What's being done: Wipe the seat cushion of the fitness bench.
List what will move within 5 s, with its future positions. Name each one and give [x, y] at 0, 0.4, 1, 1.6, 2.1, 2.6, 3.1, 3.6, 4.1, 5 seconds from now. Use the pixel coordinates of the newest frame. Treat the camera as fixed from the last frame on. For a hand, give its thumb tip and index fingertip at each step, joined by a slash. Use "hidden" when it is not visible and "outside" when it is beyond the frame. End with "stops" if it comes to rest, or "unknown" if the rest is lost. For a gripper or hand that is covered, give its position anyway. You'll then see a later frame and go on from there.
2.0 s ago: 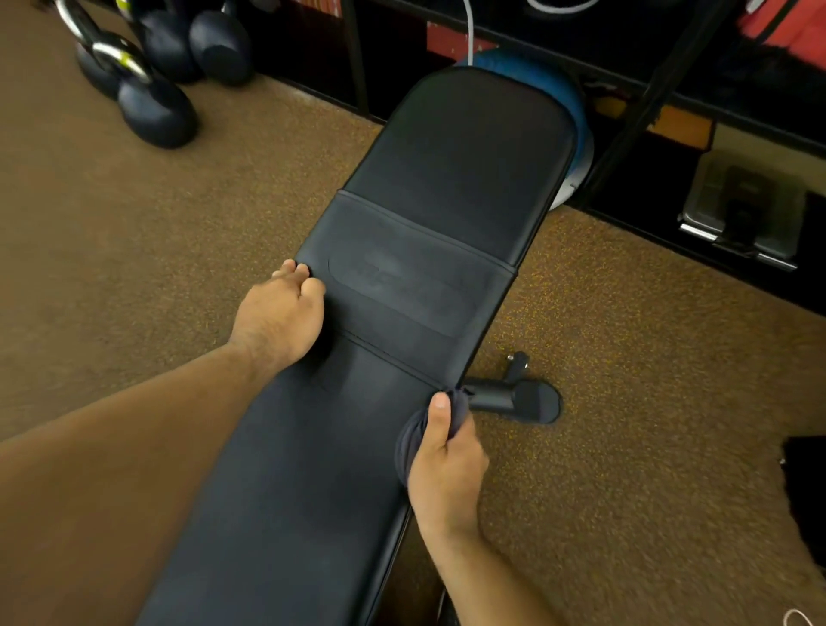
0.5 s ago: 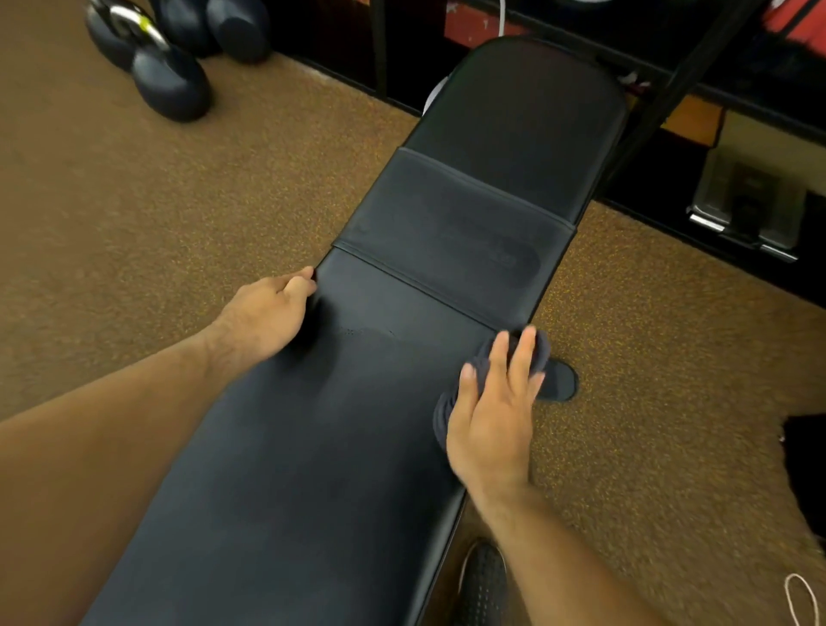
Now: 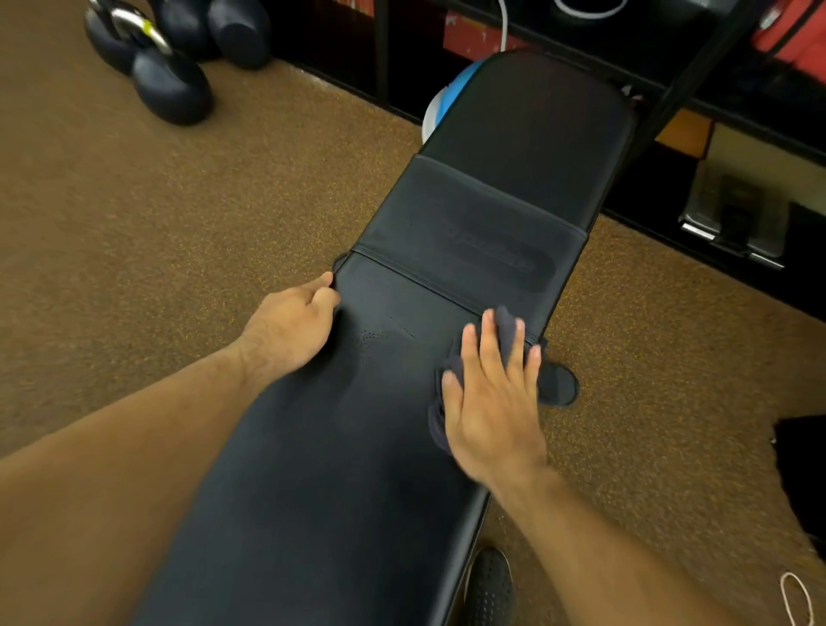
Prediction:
dark gray cleaning cloth: [484, 377] [464, 428] [466, 390] [447, 347] [436, 342] [389, 300] [359, 284] [392, 346] [378, 328] [369, 333]
left hand: [327, 288]/[332, 269] [325, 289]/[332, 271] [323, 288]/[330, 267] [322, 288]/[329, 268] [305, 314]/[308, 286] [294, 314]/[308, 286] [278, 314]/[292, 295] [273, 328]/[286, 307] [271, 318]/[291, 307] [273, 335]/[288, 310]
right hand: [452, 371]/[475, 326] [438, 432]/[450, 382] [420, 398]/[428, 349] [394, 353]/[392, 308] [405, 376]/[404, 334] [369, 327]/[357, 289] [335, 293]/[326, 258] [367, 374]/[357, 337] [354, 355]/[342, 313] [344, 357]/[339, 311]

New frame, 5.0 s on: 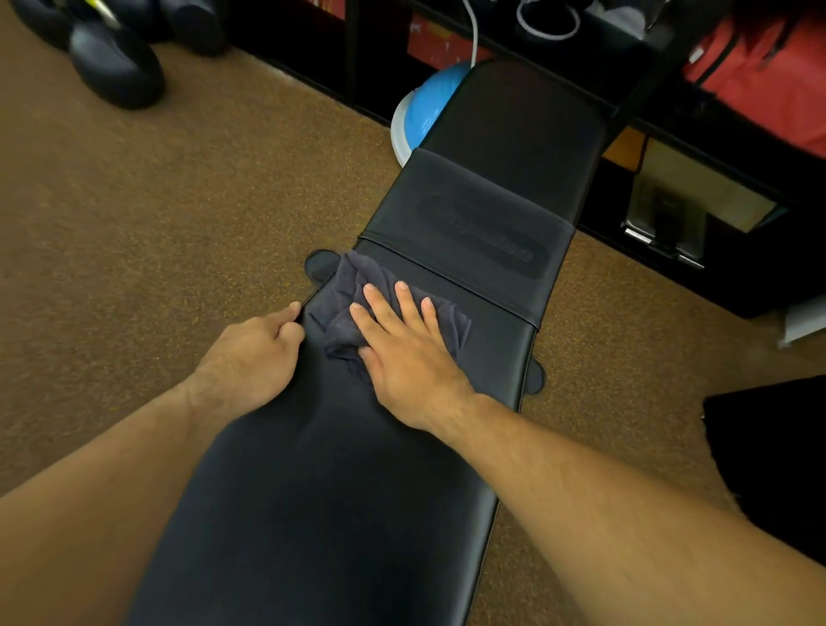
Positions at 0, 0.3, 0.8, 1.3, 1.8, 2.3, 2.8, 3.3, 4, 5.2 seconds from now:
dark gray cleaning cloth: [387, 316] [374, 298] [362, 307] [364, 338] [344, 366] [322, 333] [314, 332] [311, 351] [294, 352] [269, 378]
left hand: [290, 319]/[299, 296] [284, 318]/[295, 299] [257, 332]/[273, 319] [245, 353]/[260, 335] [240, 361]/[263, 343] [226, 368]/[244, 391] [216, 379]/[234, 394] [214, 387]/[242, 394] [181, 386]/[214, 394] [126, 354]/[162, 340]
right hand: [364, 341]/[355, 296] [347, 313]/[338, 272] [336, 319]/[326, 280] [335, 358]/[325, 318] [317, 394]/[300, 348] [292, 353]/[279, 313] [276, 341]/[266, 309] [280, 373]/[269, 327] [245, 367]/[243, 335] [225, 416]/[230, 387]

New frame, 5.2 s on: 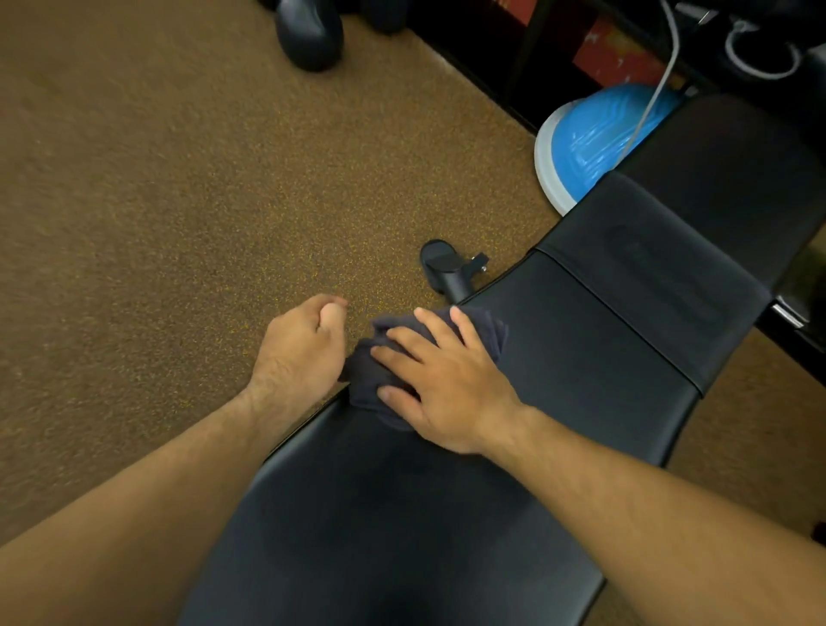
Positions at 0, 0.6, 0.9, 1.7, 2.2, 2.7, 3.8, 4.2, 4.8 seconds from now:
dark gray cleaning cloth: [426, 361] [480, 303] [424, 352] [546, 396] [650, 393] [684, 396] [603, 579] [640, 542] [555, 564]
left hand: [328, 304]/[350, 298] [350, 293]/[371, 282] [352, 303]/[371, 293] [447, 358]/[426, 322] [488, 374]/[463, 322] [539, 373]/[508, 320] [468, 413]/[445, 358] [428, 414]/[408, 360] [370, 403]/[358, 371]
right hand: [386, 385]/[385, 357] [430, 300]/[450, 312] [385, 358]/[387, 353] [529, 418]/[529, 374] [630, 405]/[672, 383] [686, 387]/[713, 396] [597, 584]/[629, 555] [608, 542]/[659, 517] [520, 600]/[556, 541]

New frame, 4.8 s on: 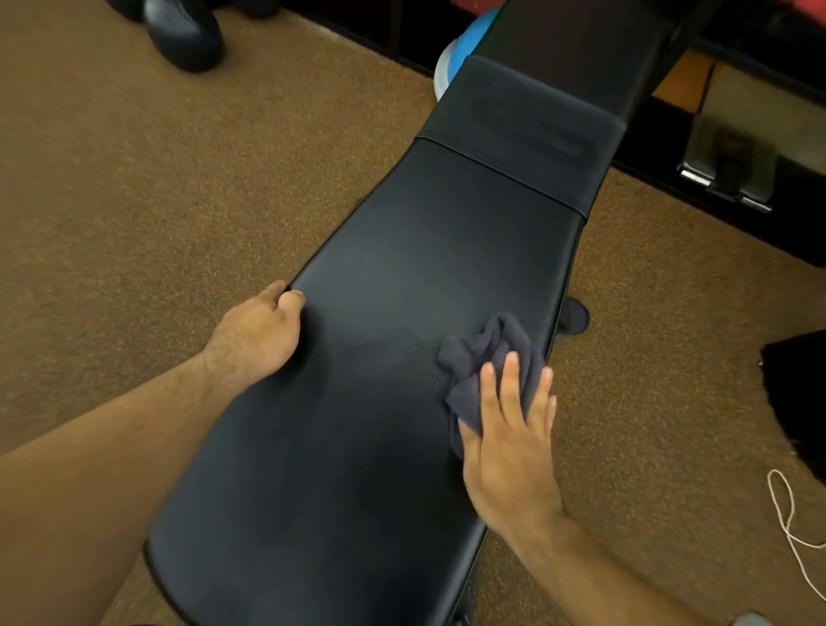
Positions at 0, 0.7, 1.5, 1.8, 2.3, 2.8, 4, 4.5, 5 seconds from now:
dark gray cleaning cloth: [490, 378] [466, 337] [416, 332] [407, 369] [362, 370] [297, 294] [243, 351] [225, 421] [197, 471]
left hand: [294, 290]/[284, 279] [287, 300]/[280, 281] [278, 302]/[278, 279] [271, 299]/[279, 280] [207, 289]/[241, 291] [173, 300]/[197, 286] [137, 316]/[169, 301] [108, 339]/[139, 315] [87, 400]/[136, 376]
right hand: [467, 413]/[490, 363] [432, 362]/[435, 308] [390, 362]/[387, 309] [384, 400]/[376, 350] [338, 411]/[334, 361] [241, 314]/[271, 308] [182, 377]/[239, 372] [217, 465]/[191, 427] [134, 535]/[156, 489]

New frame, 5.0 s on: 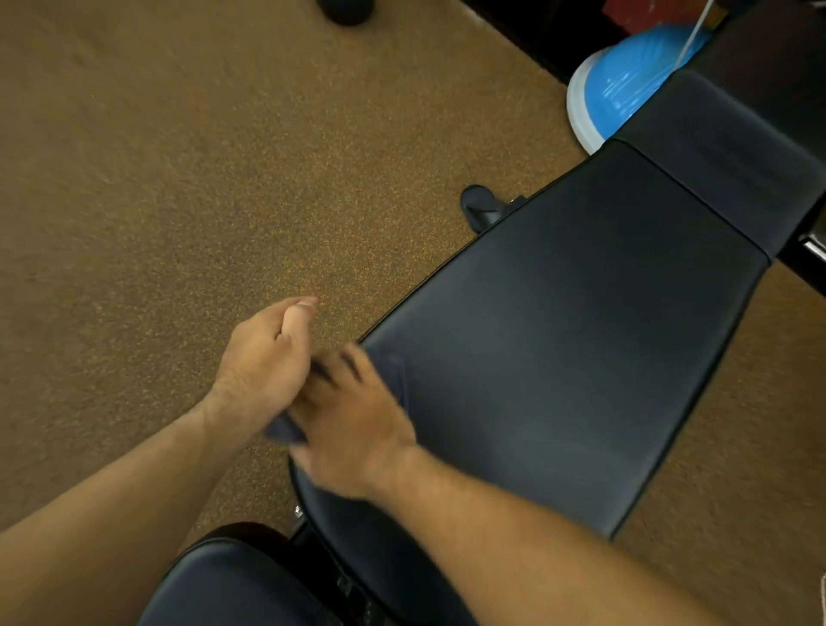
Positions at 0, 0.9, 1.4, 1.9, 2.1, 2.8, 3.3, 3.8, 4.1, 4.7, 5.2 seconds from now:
dark gray cleaning cloth: [346, 400] [381, 369] [421, 421] [408, 482] [518, 389] [610, 477] [657, 451] [639, 467] [588, 548] outside outside
left hand: [301, 306]/[321, 296] [327, 298]/[342, 308] [366, 331]/[370, 331] [420, 332]/[406, 303] [450, 342]/[434, 303] [551, 383]/[532, 337] [586, 406]/[568, 355] [532, 428]/[519, 375] [489, 445]/[482, 388] [423, 439]/[420, 385] [399, 420]/[395, 366]
right hand: [293, 441]/[304, 405] [350, 405]/[340, 351] [419, 448]/[399, 383] [413, 515]/[394, 441] [487, 420]/[495, 362] [566, 498]/[626, 455] [651, 458]/[645, 451] [646, 473]/[645, 464] [589, 546]/[603, 533] [532, 609]/[512, 598] outside

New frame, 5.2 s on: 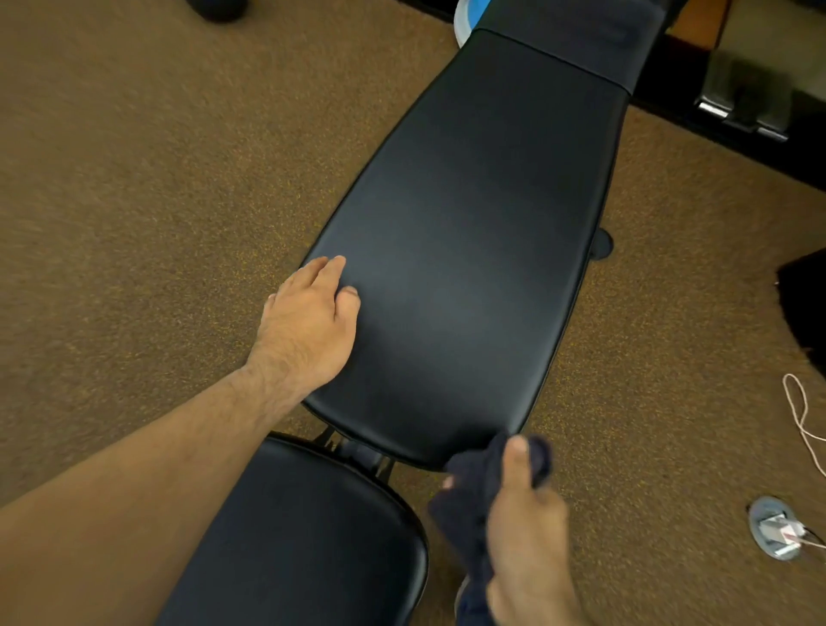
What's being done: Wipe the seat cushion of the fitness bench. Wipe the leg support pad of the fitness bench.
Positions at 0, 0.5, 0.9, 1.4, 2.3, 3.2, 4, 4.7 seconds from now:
dark gray cleaning cloth: [484, 501] [405, 432] [347, 397] [320, 383] [387, 426] [530, 393] [405, 506] [370, 496]
left hand: [346, 285]/[334, 253] [294, 317]/[281, 291] [263, 306]/[261, 290] [214, 298]/[219, 281] [228, 293]/[231, 277] [297, 297]/[286, 277] [269, 359]/[282, 383] [266, 441]/[270, 423]
right hand: [516, 430]/[493, 470] [389, 481]/[382, 420] [334, 438]/[305, 390] [308, 429]/[286, 398] [401, 470]/[364, 443] [521, 390]/[534, 394] [395, 525]/[401, 523] [352, 527]/[375, 463]

